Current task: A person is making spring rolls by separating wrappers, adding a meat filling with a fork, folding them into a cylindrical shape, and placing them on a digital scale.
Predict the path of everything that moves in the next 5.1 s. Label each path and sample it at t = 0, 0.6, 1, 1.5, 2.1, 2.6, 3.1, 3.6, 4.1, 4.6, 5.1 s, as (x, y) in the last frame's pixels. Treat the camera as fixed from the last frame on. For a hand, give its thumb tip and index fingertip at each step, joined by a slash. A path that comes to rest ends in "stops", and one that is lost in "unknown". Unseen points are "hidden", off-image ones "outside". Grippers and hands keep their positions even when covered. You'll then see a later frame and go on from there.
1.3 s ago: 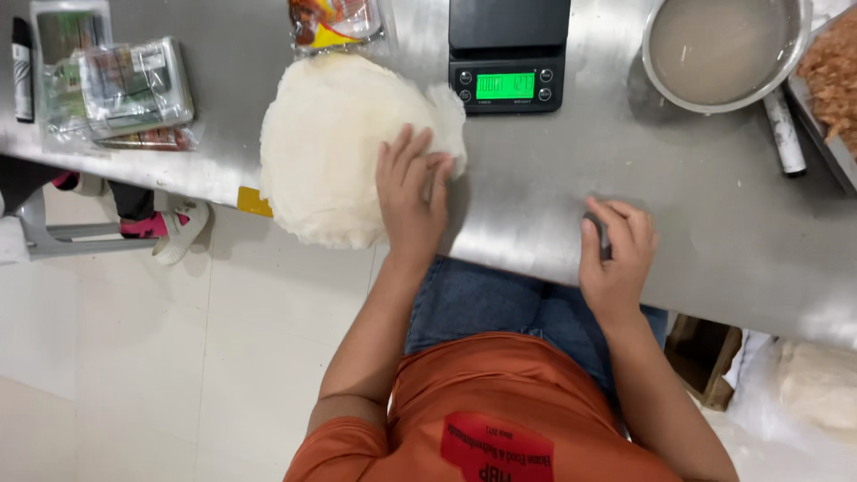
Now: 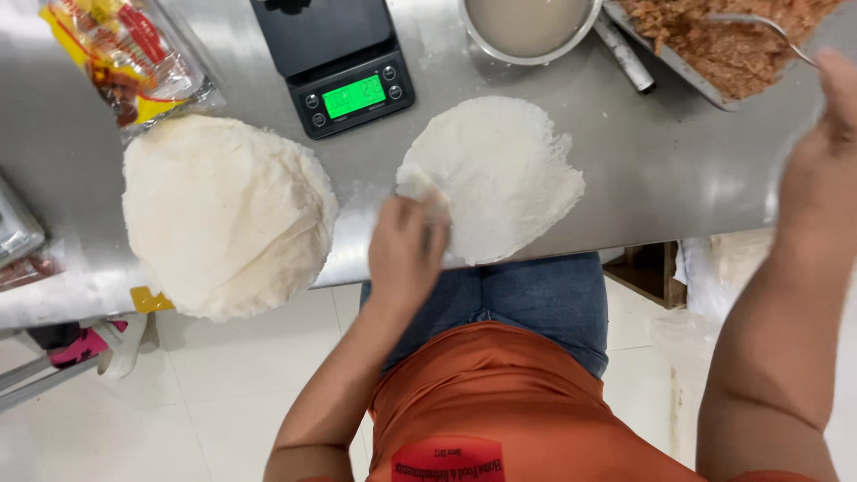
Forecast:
thin white spring roll wrapper: (493, 177) (486, 174) (485, 163) (492, 159) (477, 158) (500, 162) (495, 163) (492, 161) (491, 145) (486, 174) (485, 175)
metal fork: (774, 28) (636, 195) (507, 235) (713, 103) stops
left hand: (442, 226)/(432, 211) (484, 257)/(487, 253) (479, 243)/(473, 248) (505, 195)/(489, 170) (459, 208)/(464, 181) (464, 235)/(476, 217) (487, 221)/(512, 217) (473, 219)/(493, 192) (486, 194)/(489, 191) (472, 208)/(479, 200) (475, 215)/(487, 196)
right hand: (842, 105)/(827, 69) (653, 203)/(658, 195) (550, 225)/(553, 225) (670, 141)/(641, 114) (527, 198)/(514, 191) (500, 218)/(473, 218) (519, 226)/(514, 214) (508, 220)/(498, 216) (512, 187)/(503, 184) (506, 203)/(505, 197) (563, 111)/(528, 59)

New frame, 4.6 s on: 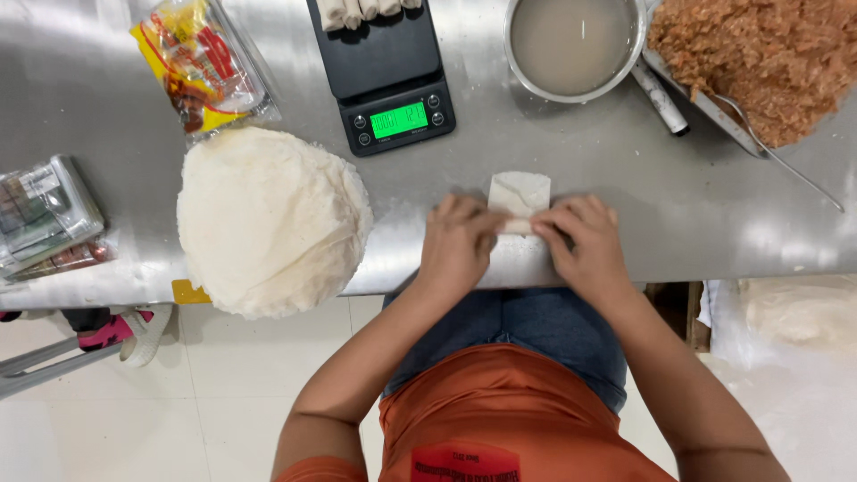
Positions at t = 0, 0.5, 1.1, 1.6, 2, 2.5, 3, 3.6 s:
left hand: (502, 237)/(509, 229) (505, 243)/(518, 226) (519, 244)/(521, 232) (510, 235)/(520, 226) (515, 228)/(522, 224) (500, 223)/(500, 216) (507, 197)/(510, 190) (509, 199)/(512, 188)
right hand: (535, 234)/(534, 229) (597, 152)/(567, 103) (569, 205)/(516, 179) (583, 209)/(527, 175) (598, 228)/(550, 198) (532, 227)/(530, 218) (541, 198)/(530, 184) (539, 202)/(536, 182)

